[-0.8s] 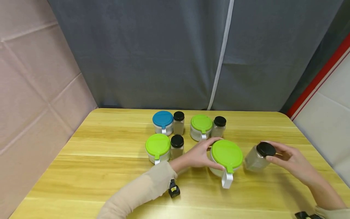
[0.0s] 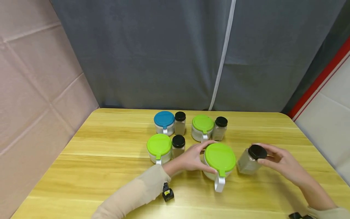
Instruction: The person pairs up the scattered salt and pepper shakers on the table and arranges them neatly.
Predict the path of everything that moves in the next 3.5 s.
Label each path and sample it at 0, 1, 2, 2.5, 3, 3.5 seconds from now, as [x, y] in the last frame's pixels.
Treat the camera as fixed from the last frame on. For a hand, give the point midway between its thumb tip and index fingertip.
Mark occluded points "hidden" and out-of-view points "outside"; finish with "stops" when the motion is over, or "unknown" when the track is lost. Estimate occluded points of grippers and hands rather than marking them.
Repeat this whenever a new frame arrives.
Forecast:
green-lidded seasoning pot with white handle: [219, 162] [212, 164] [212, 163] [211, 161] [211, 158] hidden
glass shaker with black lid: [252, 160] [240, 162] [234, 162] [233, 159] [232, 157] [232, 154]
left hand: [218, 158] [211, 159] [210, 159] [208, 157] [207, 153] unknown
right hand: [259, 153] [246, 156] [238, 156] [235, 154] [235, 150] [235, 148]

